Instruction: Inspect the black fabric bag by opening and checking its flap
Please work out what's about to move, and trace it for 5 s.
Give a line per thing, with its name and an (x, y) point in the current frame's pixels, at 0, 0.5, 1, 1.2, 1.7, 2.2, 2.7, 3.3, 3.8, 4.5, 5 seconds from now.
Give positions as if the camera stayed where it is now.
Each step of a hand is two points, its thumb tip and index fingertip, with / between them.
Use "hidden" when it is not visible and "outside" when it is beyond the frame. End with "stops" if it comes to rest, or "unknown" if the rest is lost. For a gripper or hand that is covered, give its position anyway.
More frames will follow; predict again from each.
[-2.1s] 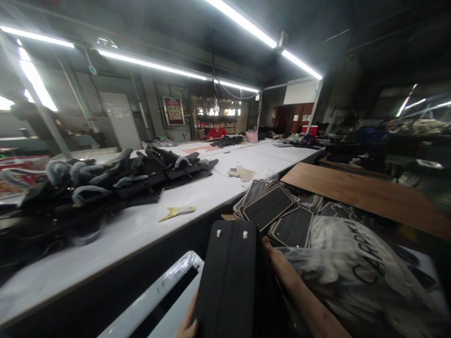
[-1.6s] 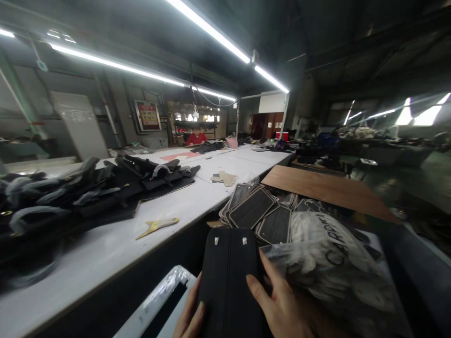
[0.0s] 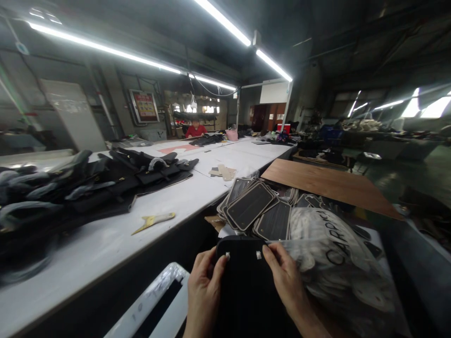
black fabric bag with metal studs: (245, 291) (248, 288) (248, 288) (247, 288) (242, 289) (239, 301) (244, 317) (239, 324) (238, 312) (242, 314) (228, 308)
left hand: (224, 258)/(224, 251) (224, 252)/(229, 268) (226, 246)/(227, 254) (226, 246)/(227, 255) (244, 272)/(234, 241) (241, 256)/(241, 243) (244, 259)/(247, 252) (216, 242)/(238, 247) (213, 248)/(236, 244) (222, 262)/(224, 249) (212, 261)/(214, 252)
right hand: (265, 247)/(266, 258) (266, 248)/(269, 260) (266, 243)/(270, 259) (263, 245)/(266, 254) (251, 252)/(245, 248) (255, 270)/(249, 270) (267, 310)/(254, 313) (255, 288)/(247, 288) (240, 251)/(239, 251) (260, 260)/(258, 260) (245, 275)/(247, 275)

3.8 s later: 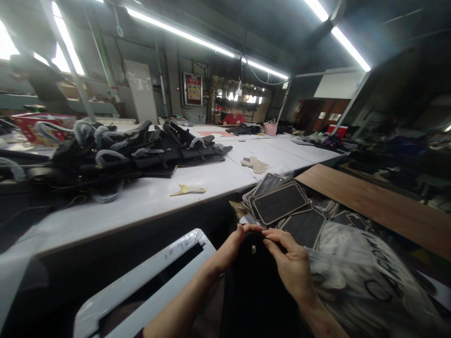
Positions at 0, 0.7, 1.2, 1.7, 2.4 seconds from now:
black fabric bag with metal studs: (257, 289) (258, 293) (246, 282) (245, 276) (244, 277)
left hand: (245, 226)/(264, 231) (248, 241)/(250, 232) (239, 238)/(240, 231) (245, 236)/(246, 231) (248, 244)/(249, 237)
right hand: (268, 239)/(265, 239) (285, 255)/(281, 255) (268, 262)/(269, 263) (269, 266)/(267, 263) (270, 269)/(267, 265)

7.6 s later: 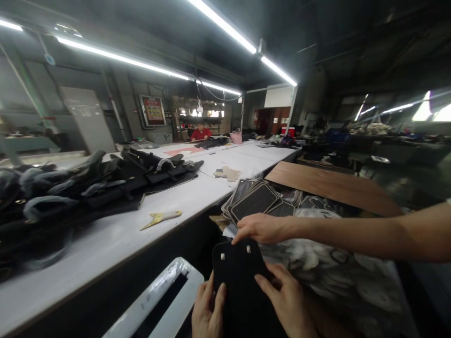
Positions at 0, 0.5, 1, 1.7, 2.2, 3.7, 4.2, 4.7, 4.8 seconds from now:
black fabric bag with metal studs: (241, 291) (237, 285) (230, 288) (225, 289) (229, 277) (225, 290) (221, 302) (227, 290) (222, 288)
left hand: (222, 284)/(218, 273) (215, 273)/(216, 271) (204, 271)/(201, 264) (200, 272)/(200, 269) (216, 251)/(213, 240) (206, 283)/(196, 252) (201, 280)/(193, 255) (200, 246)/(207, 251) (203, 235)/(218, 241)
right hand: (259, 274)/(257, 262) (256, 265)/(257, 275) (248, 266)/(254, 278) (245, 255)/(249, 271) (246, 251)/(253, 265) (241, 256)/(240, 242) (239, 263)/(242, 246) (244, 257)/(244, 239) (235, 257)/(231, 238)

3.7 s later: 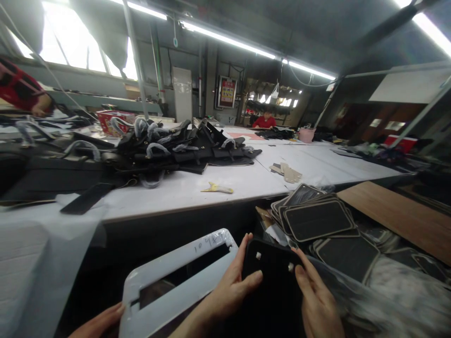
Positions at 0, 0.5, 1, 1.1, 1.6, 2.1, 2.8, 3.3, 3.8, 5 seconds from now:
black fabric bag with metal studs: (273, 291) (268, 300) (280, 295) (276, 289) (276, 296) (270, 298) (278, 324) (277, 332) (286, 305) (279, 312)
left hand: (261, 273)/(251, 236) (256, 267)/(248, 238) (264, 236)/(264, 242) (270, 227)/(278, 240) (290, 260)/(294, 249) (292, 273)/(295, 252) (294, 283)/(301, 264) (292, 285)/(302, 265) (282, 299)/(284, 244) (275, 289)/(277, 254)
right hand: (297, 268)/(296, 252) (297, 277)/(300, 258) (308, 275)/(309, 254) (296, 268)/(295, 246) (295, 271)/(289, 271) (299, 302)/(285, 295) outside unknown

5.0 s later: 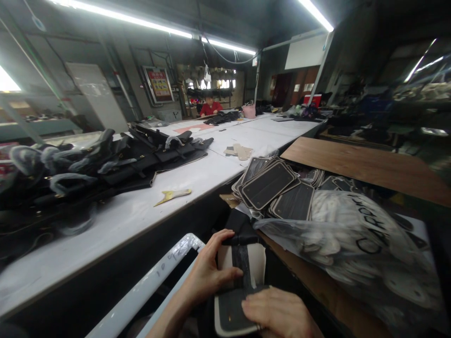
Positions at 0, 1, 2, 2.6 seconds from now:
black fabric bag with metal studs: (243, 286) (230, 280) (236, 271) (240, 284)
left hand: (237, 268)/(233, 235) (214, 252)/(208, 237) (212, 245)/(214, 239) (216, 250)/(219, 242)

